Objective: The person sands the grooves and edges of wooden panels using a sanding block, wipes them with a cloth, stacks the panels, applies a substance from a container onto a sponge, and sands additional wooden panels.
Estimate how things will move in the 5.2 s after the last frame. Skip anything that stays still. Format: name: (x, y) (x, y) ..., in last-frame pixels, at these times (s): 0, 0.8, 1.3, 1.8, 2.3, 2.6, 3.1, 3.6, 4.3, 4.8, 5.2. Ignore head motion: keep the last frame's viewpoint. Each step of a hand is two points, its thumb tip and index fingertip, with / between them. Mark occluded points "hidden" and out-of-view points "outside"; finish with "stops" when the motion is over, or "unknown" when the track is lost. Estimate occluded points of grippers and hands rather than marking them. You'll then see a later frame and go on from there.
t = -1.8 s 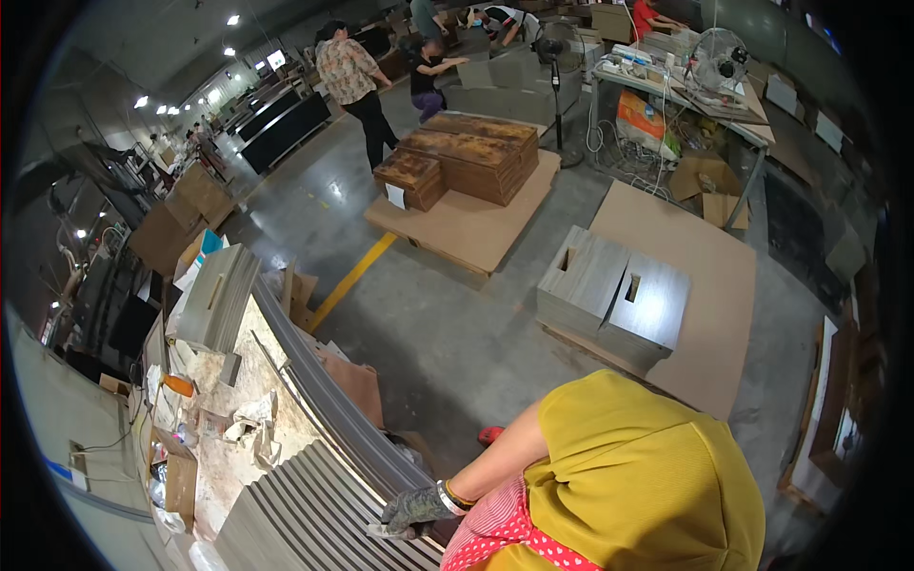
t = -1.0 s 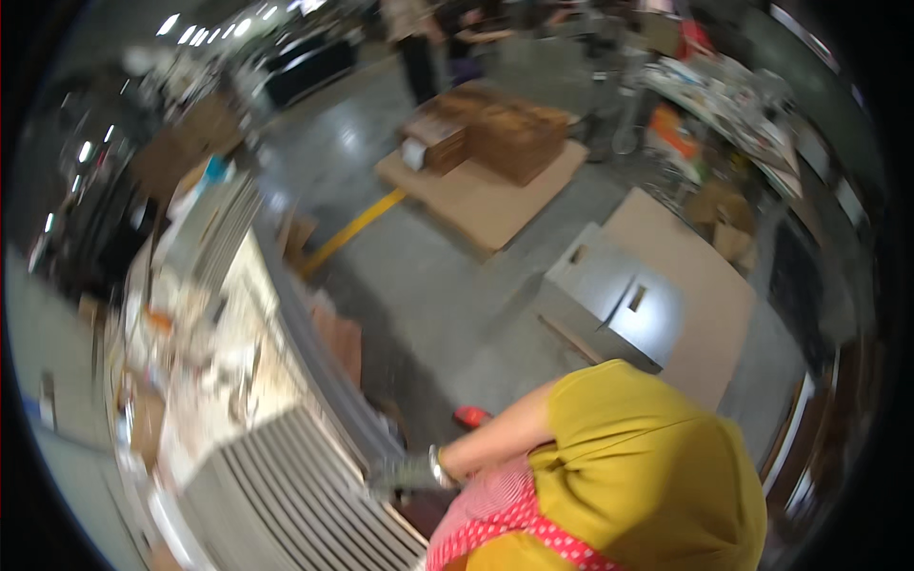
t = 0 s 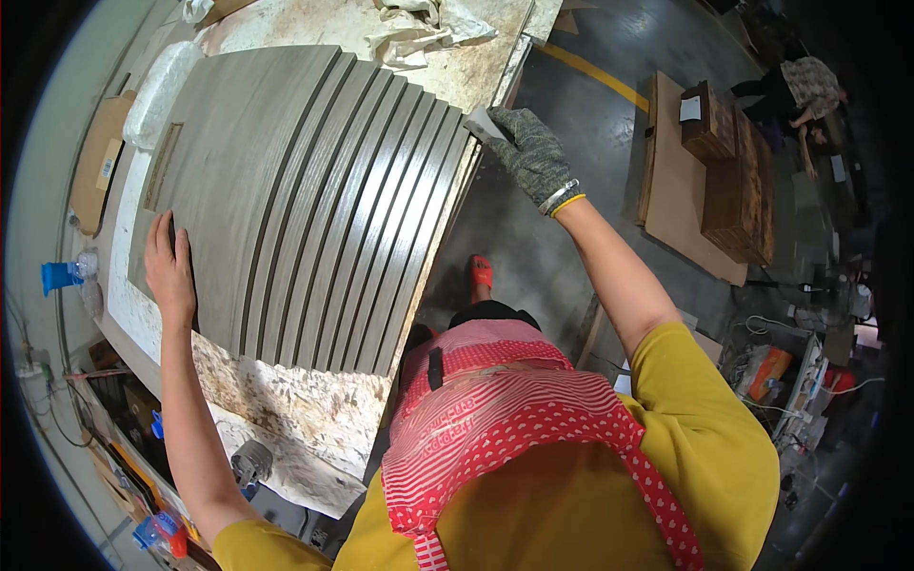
small grey sanding block: (483, 126) (482, 174) (471, 127) (475, 179) (479, 242) (459, 227) (432, 233) (452, 237) (503, 154) (450, 125) (411, 213)
left hand: (178, 232)/(165, 212) (178, 220)/(165, 202) (176, 231)/(163, 213) (164, 228)/(153, 214) (174, 219)/(168, 198) (167, 225)/(165, 198) (156, 228)/(157, 199) (168, 224)/(164, 198) (175, 232)/(165, 210) (176, 240)/(166, 214) (175, 229)/(166, 205)
right hand: (488, 138)/(495, 114) (479, 206)/(484, 173) (472, 137)/(482, 110) (377, 400)/(360, 366) (475, 257)/(482, 223) (457, 243)/(460, 213) (432, 249)/(436, 225) (450, 248)/(448, 227) (505, 169)/(512, 140) (457, 141)/(462, 112) (387, 366)/(384, 357)

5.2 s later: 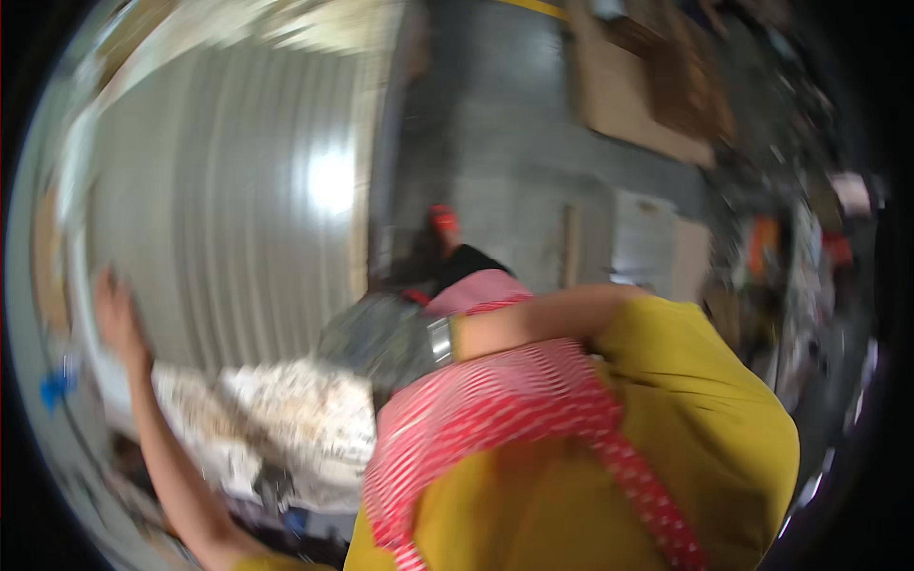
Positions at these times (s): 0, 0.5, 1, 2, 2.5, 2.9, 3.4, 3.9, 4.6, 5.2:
small grey sanding block: (325, 174) (320, 317) (377, 67) (318, 357) (316, 51) (295, 344) (318, 35) (269, 236) (283, 34) (286, 374)
left hand: (122, 289)/(108, 270) (100, 287)/(88, 271) (120, 298)/(107, 279) (122, 282)/(105, 265) (127, 297)/(109, 280) (125, 275)/(108, 259) (128, 289)/(111, 272) (129, 283)/(110, 270) (132, 289)/(114, 274) (130, 279)/(110, 264)
right hand: (363, 344)/(358, 336) (336, 346)/(319, 305) (380, 81)/(384, 48) (341, 365)/(316, 341) (321, 65)/(324, 31) (327, 359)/(287, 345) (316, 45)/(324, 14) (286, 244)/(265, 220) (292, 40)/(300, 11) (308, 373)/(276, 348)

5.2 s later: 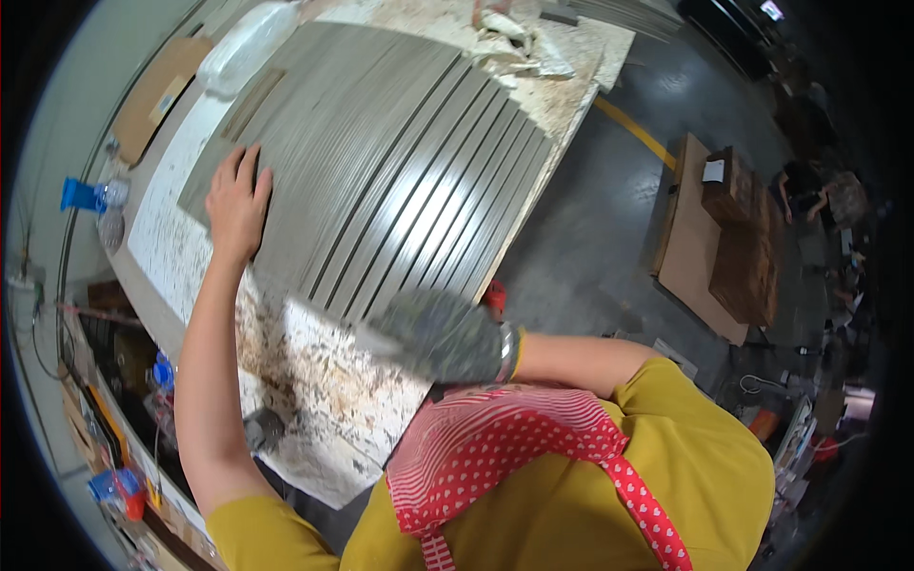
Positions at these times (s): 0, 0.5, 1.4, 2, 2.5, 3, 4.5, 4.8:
small grey sanding block: (377, 340) (490, 89) (483, 65) (452, 94) (493, 33) (328, 258) (477, 67) (481, 68)
right hand: (398, 350)/(382, 315) (489, 100)/(496, 80) (487, 76)/(495, 56) (446, 110)/(452, 92) (494, 38)/(500, 24) (354, 284)/(333, 245) (493, 83)/(487, 54) (490, 85)/(486, 57)

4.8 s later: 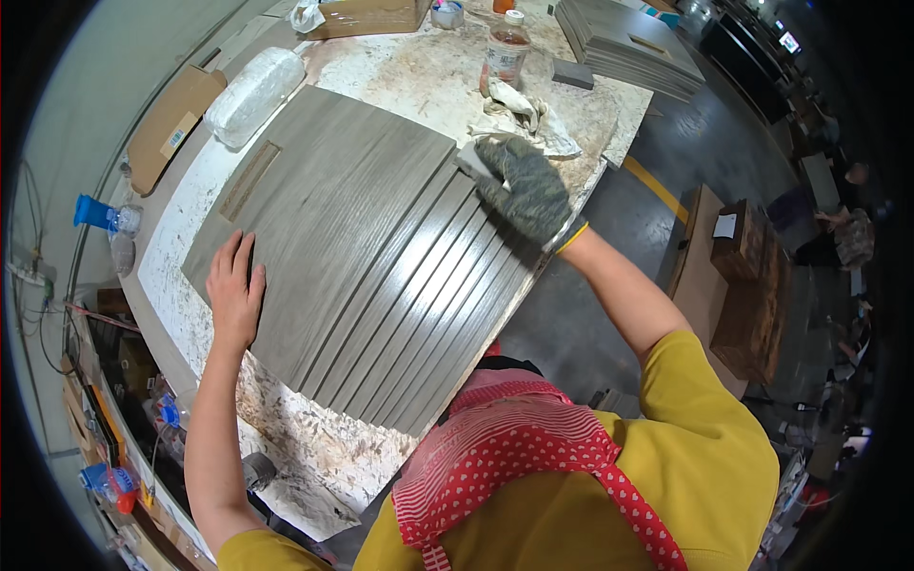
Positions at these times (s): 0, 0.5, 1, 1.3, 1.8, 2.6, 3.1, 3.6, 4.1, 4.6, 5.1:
small grey sanding block: (474, 161) (470, 179) (464, 188) (434, 213) (426, 235) (430, 237) (378, 292) (358, 353) (334, 378) (373, 314) (386, 286)
right hand: (482, 182)/(481, 147) (477, 194)/(480, 165) (469, 203)/(475, 171) (450, 248)/(435, 207) (430, 262)/(429, 228) (437, 258)/(446, 221) (403, 325)/(382, 294) (378, 387)/(368, 346) (362, 396)/(336, 364) (399, 337)/(383, 300) (410, 309)/(396, 268)

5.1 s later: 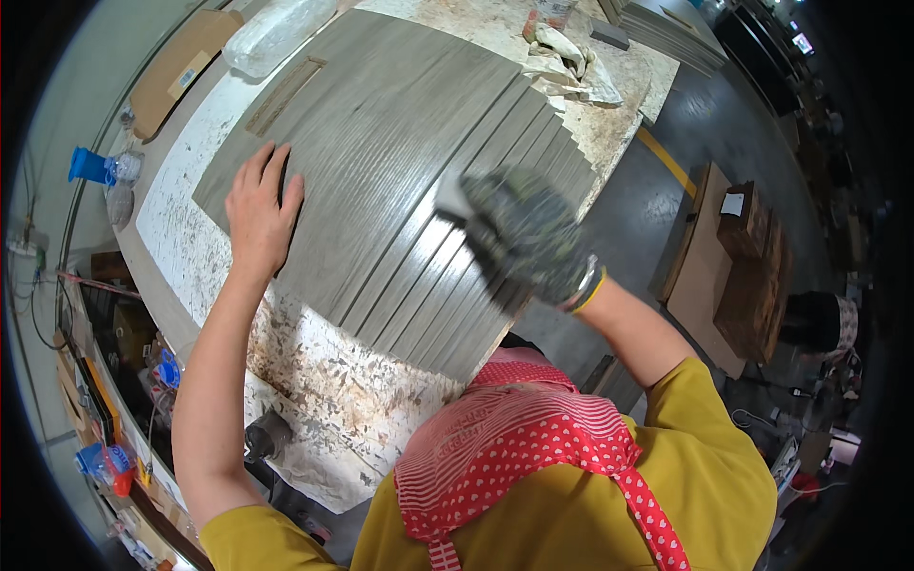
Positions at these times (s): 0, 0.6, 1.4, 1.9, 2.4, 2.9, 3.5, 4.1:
small grey sanding block: (454, 197) (454, 195) (500, 126) (552, 83) (531, 116) (468, 189) (392, 314) (311, 441)
left hand: (296, 181)/(282, 149) (292, 182)/(280, 150) (287, 186)/(278, 152) (288, 187)/(277, 152) (286, 184)/(276, 152) (295, 178)/(282, 148) (303, 167)/(288, 138) (295, 203)/(295, 175)
right hand: (479, 225)/(469, 177) (477, 220)/(470, 177) (521, 145)/(517, 109) (562, 100)/(563, 73) (546, 153)/(532, 116) (485, 224)/(466, 181) (422, 335)/(398, 293) (333, 458)/(317, 442)

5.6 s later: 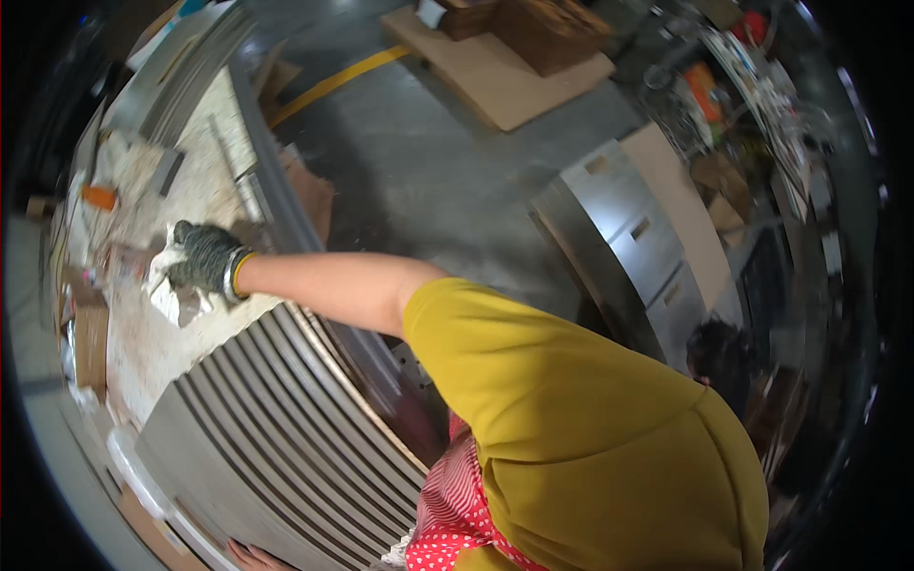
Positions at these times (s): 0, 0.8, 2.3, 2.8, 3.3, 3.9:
crumpled white cloth: (176, 277) (307, 308) (229, 462) (229, 434) (230, 423) (189, 293)
left hand: (251, 554)/(233, 548) (255, 542)/(233, 538) (255, 537)/(232, 533) (246, 529)/(223, 524) (248, 534)/(228, 530) (257, 536)/(232, 529)
right hand: (165, 291)/(173, 257) (287, 301)/(267, 265) (249, 481)/(208, 477) (250, 451)/(244, 449) (250, 450)/(234, 439) (196, 292)/(178, 261)

